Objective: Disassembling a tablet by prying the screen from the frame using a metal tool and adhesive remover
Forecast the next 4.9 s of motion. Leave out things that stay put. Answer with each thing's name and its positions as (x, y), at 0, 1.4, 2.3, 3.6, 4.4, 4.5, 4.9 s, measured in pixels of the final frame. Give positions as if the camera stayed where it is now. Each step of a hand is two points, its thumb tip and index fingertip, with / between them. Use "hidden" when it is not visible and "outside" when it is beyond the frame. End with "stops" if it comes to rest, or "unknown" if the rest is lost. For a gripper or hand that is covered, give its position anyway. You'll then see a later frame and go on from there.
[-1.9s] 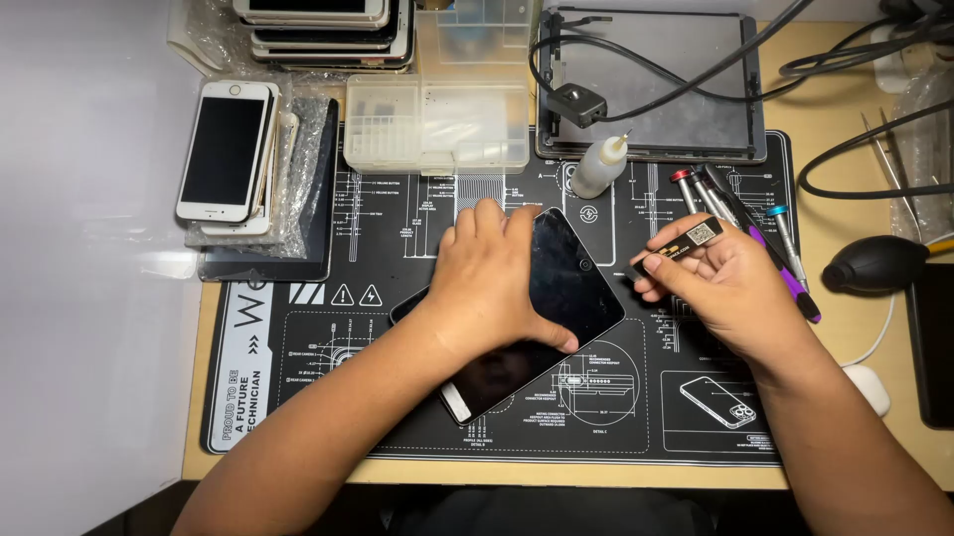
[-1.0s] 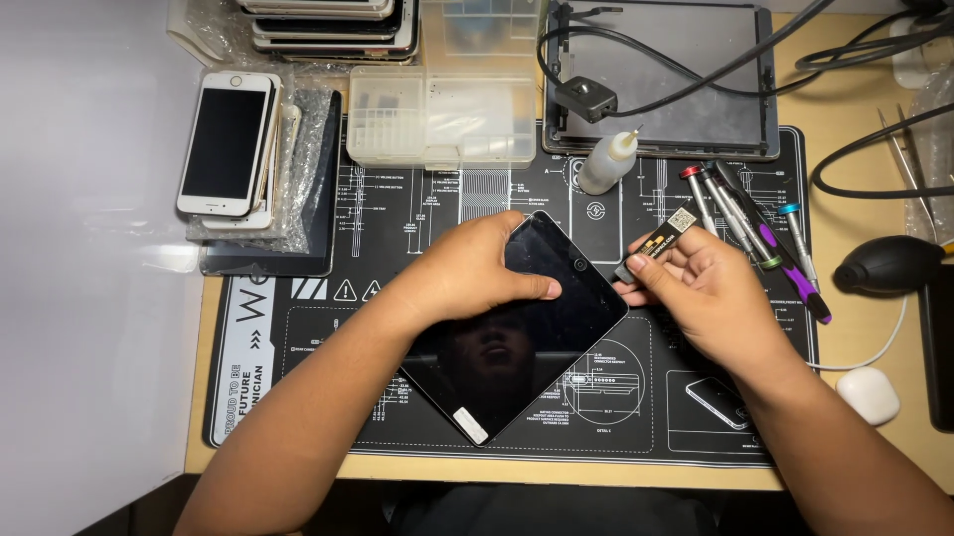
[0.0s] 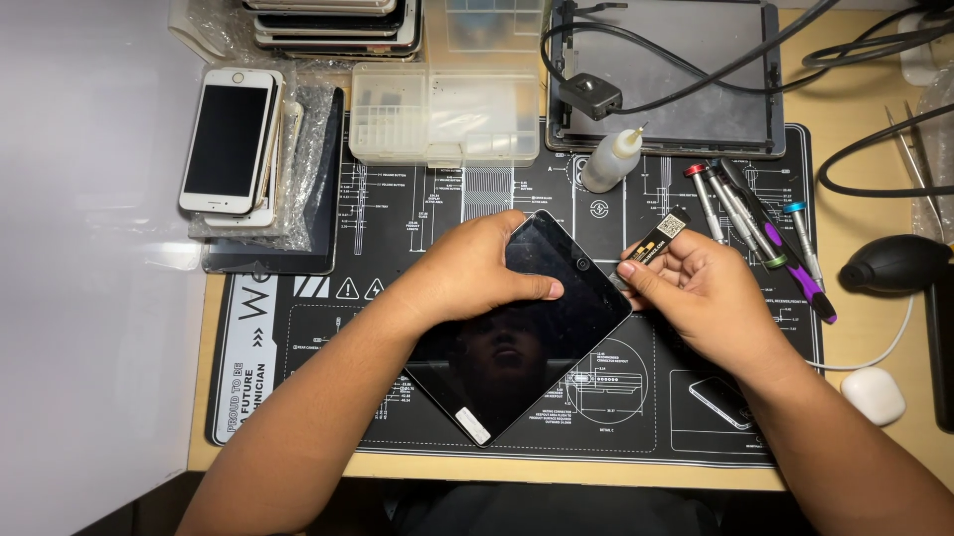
black tablet: (511, 328) (535, 316) (533, 313) (508, 299) (504, 302) (505, 302) (502, 311)
flat metal pry tool with QR label: (650, 247) (717, 309) (736, 280) (633, 272) (638, 296) stops
small translucent squeeze bottle: (611, 161) (611, 161) (611, 161) (611, 161) (611, 161) (618, 158) (690, 241)
left hand: (559, 292)/(532, 253) (573, 309)/(543, 256) (570, 304)/(537, 251) (541, 271)/(516, 231) (542, 270)/(539, 219) (542, 271)/(535, 223) (550, 279)/(539, 244)
right hand: (626, 267)/(625, 254) (667, 292)/(685, 283) (677, 293)/(685, 278) (639, 312)/(648, 276) (593, 192)/(624, 127) (602, 181)/(622, 137) (682, 249)/(704, 207)

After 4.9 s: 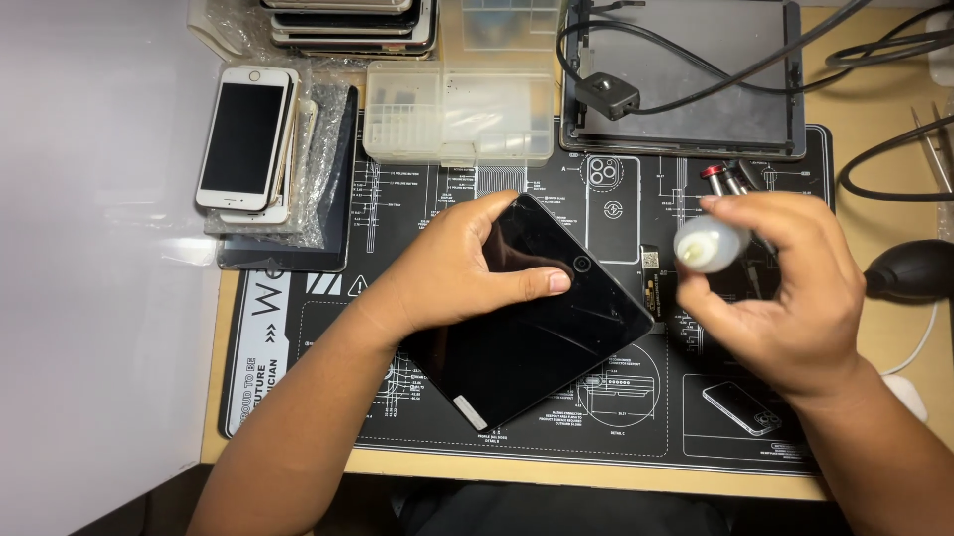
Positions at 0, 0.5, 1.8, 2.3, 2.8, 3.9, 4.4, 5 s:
black tablet: (514, 313) (506, 329) (503, 329) (503, 328) (502, 328) (508, 336) (504, 323) (527, 321)
small translucent squeeze bottle: (707, 244) (676, 267) (669, 263) (668, 263) (670, 265) (671, 208) stops
left hand: (564, 282)/(552, 246) (563, 305)/(539, 273) (561, 302)/(522, 272) (561, 300)/(526, 269) (561, 300)/(526, 271) (559, 325)/(533, 283) (555, 305)/(523, 272) (574, 284)/(556, 256)
right hand: (699, 253)/(723, 210) (669, 269)/(672, 247) (669, 273)/(667, 249) (667, 272)/(667, 248) (668, 271)/(667, 249) (670, 229)/(686, 182) (735, 246)/(737, 243) (682, 334)/(672, 327)

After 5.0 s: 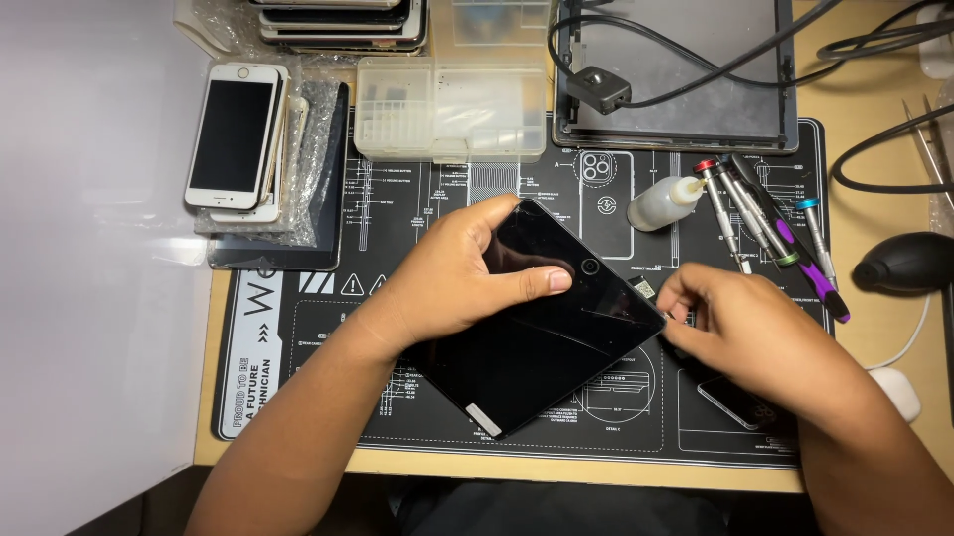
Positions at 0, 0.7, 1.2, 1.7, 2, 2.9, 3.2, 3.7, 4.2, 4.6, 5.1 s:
black tablet: (520, 317) (569, 340) (574, 337) (566, 327) (566, 329) (566, 328) (567, 331) (574, 337) (574, 337) (581, 344) (587, 352)
flat metal pry tool with QR label: (650, 298) (775, 280) (756, 254) (711, 262) (702, 268) (689, 281) (692, 275) (728, 262) (714, 276) (734, 275) (765, 296)
left hand: (567, 279)/(550, 251) (582, 284)/(579, 264) (584, 282)/(587, 253) (575, 271)/(576, 244) (575, 275)/(576, 245) (577, 274)/(576, 246) (579, 281)/(579, 250) (585, 298)/(588, 258) (585, 301)/(588, 261) (593, 316)/(597, 271) (597, 336)/(601, 289)
right hand: (677, 329)/(666, 322) (770, 292)/(763, 279) (713, 269)/(716, 243) (688, 276)/(690, 254) (687, 279)/(687, 257) (681, 297)/(677, 264) (688, 301)/(677, 264) (697, 285)/(696, 268) (690, 297)/(685, 270) (693, 293)/(696, 275) (715, 326)/(712, 302)

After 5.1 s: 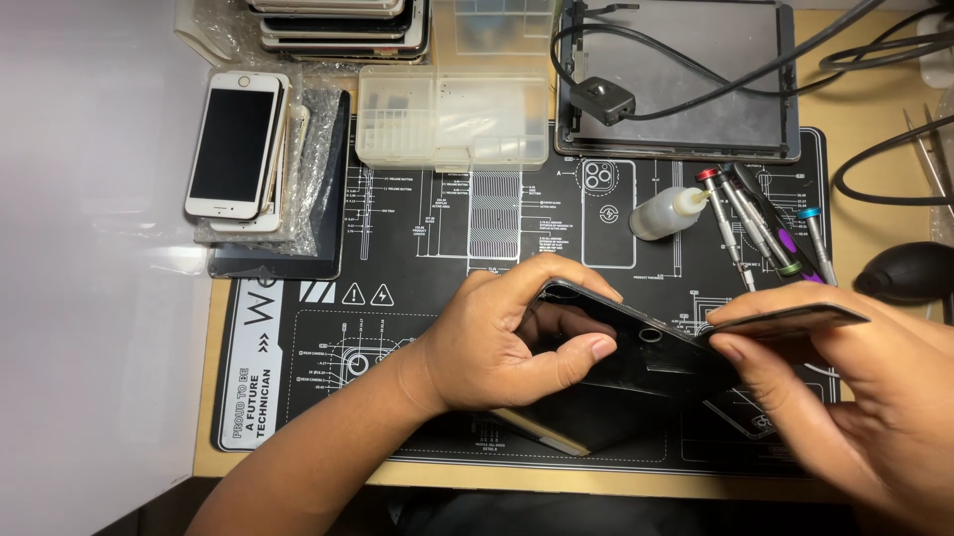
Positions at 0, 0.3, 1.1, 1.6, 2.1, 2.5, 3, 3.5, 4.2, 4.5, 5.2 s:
black tablet: (593, 365) (595, 365) (587, 357) (584, 355) (576, 349) (574, 348) (576, 348) (579, 353) (586, 359) (594, 363) (605, 370)
flat metal pry tool with QR label: (783, 320) (781, 315) (782, 338) (783, 335) (766, 330) (734, 354) (708, 372) (751, 341) (780, 328) (787, 336) (803, 398)
left hand: (604, 349)/(608, 302) (604, 347)/(608, 300) (592, 335)/(596, 289) (588, 330)/(592, 284) (585, 318)/(588, 274) (584, 320)/(587, 275) (583, 316)/(585, 273) (587, 323)/(590, 279) (593, 336)/(598, 291) (593, 349)/(598, 302) (599, 363)/(603, 312)
right hand: (723, 339)/(719, 315) (728, 338)/(717, 317) (725, 348)/(727, 311) (726, 340)/(724, 310) (709, 332)/(710, 301) (715, 372)/(707, 293) (745, 382)/(692, 291) (706, 340)/(699, 301) (715, 327)/(713, 303) (725, 345)/(724, 314) (727, 378)/(725, 347)

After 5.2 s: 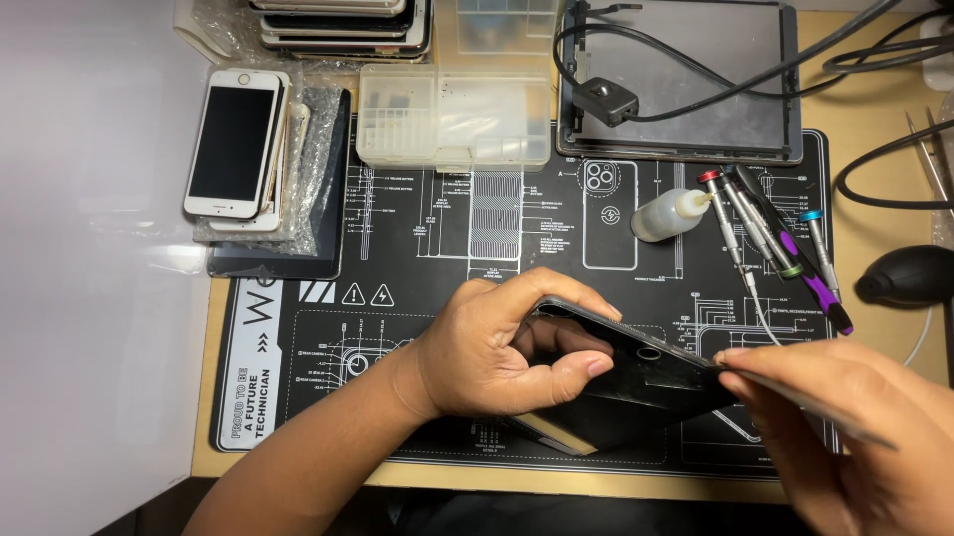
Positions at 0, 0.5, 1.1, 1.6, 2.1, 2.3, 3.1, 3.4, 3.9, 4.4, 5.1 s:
black tablet: (605, 374) (609, 376) (619, 386) (622, 391) (596, 361) (591, 346) (615, 367) (622, 366) (628, 370) (621, 356) (602, 343)
flat metal pry tool with QR label: (805, 404) (811, 406) (832, 389) (831, 435) (746, 469) (739, 457) (845, 430) (856, 415) (869, 401) (860, 376) (813, 347)
left hand: (600, 366)/(604, 315) (601, 369)/(609, 318) (602, 385)/(611, 330) (604, 394)/(611, 338) (584, 376)/(580, 326) (578, 364)/(572, 313) (598, 374)/(596, 324) (604, 370)/(604, 322) (610, 371)/(613, 328) (606, 364)/(609, 315) (582, 348)/(585, 296)
right hand: (728, 382)/(726, 351) (736, 382)/(728, 349) (746, 393)/(740, 365) (742, 416)/(735, 390) (742, 438)/(724, 391) (741, 432)/(714, 370) (737, 389)/(723, 355) (748, 383)/(730, 356) (758, 397)/(736, 366) (750, 375)/(723, 345) (741, 356)/(693, 314)

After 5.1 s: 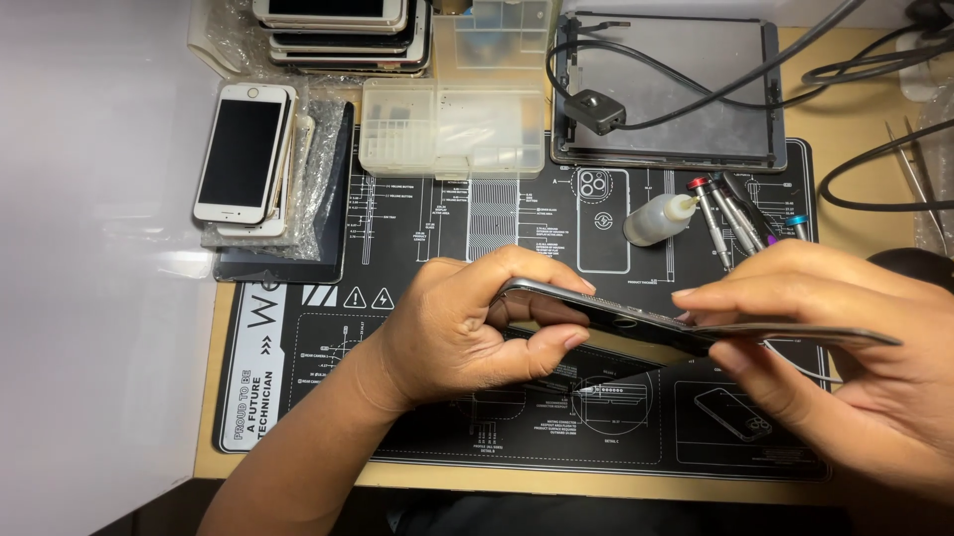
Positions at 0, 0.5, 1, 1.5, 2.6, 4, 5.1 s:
black tablet: (593, 333) (556, 303) (532, 318) (524, 319) stops
flat metal pry tool with QR label: (790, 332) (699, 216) (656, 202) (629, 196) stops
small translucent squeeze bottle: (659, 219) (659, 219) (659, 219) (686, 220) (689, 250) (693, 254) (687, 207)
left hand: (575, 339)/(577, 289) (536, 284)/(532, 241) (541, 261)/(537, 241) (539, 250)/(533, 240) (540, 251)/(508, 250) (541, 250)/(518, 234) (542, 253)/(503, 206)
right hand: (724, 343)/(679, 304) (692, 325)/(655, 291) (667, 267)/(723, 176) (676, 246)/(691, 212) (695, 280)/(682, 225) (694, 282)/(690, 231) (707, 272)/(720, 288)

